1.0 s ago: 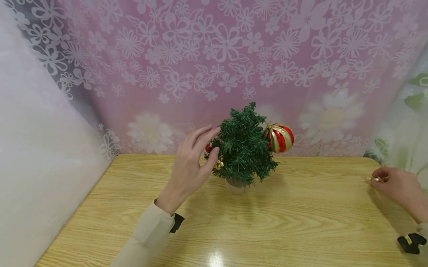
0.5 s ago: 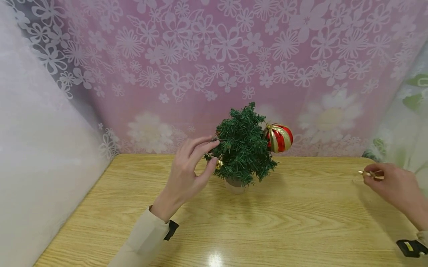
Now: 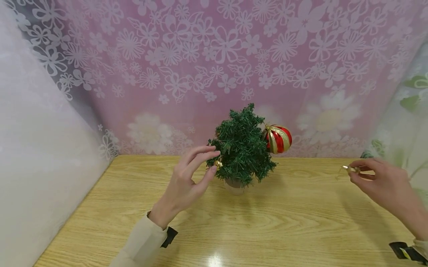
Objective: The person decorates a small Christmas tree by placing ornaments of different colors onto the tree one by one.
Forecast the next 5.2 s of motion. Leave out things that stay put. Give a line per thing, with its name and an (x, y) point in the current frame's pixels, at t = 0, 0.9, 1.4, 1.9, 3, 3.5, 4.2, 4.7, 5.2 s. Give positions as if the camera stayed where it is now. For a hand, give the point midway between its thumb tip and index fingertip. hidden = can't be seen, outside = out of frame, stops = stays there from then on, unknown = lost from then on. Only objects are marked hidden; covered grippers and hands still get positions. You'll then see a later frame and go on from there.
small gold ball ornament: (354, 171) (324, 166) (303, 169) (283, 176) (280, 187) (284, 201) (286, 201) (287, 204) (271, 205)
left hand: (223, 161) (239, 174) (250, 179) (259, 183) (257, 189) (263, 200) (264, 198) (260, 194) (262, 188)
right hand: (354, 172) (327, 172) (307, 173) (287, 181) (278, 193) (274, 204) (274, 201) (276, 201) (277, 186)

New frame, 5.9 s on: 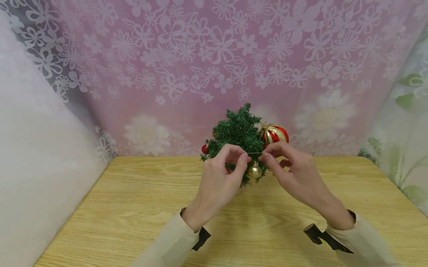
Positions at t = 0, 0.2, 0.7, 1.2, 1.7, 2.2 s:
small gold ball ornament: (255, 172) (256, 165) (259, 164) (257, 168) stops
left hand: (251, 157) (251, 149) (251, 144) (247, 147) (220, 151) (227, 159)
right hand: (268, 156) (268, 152) (266, 146) (266, 155) (277, 162) (287, 169)

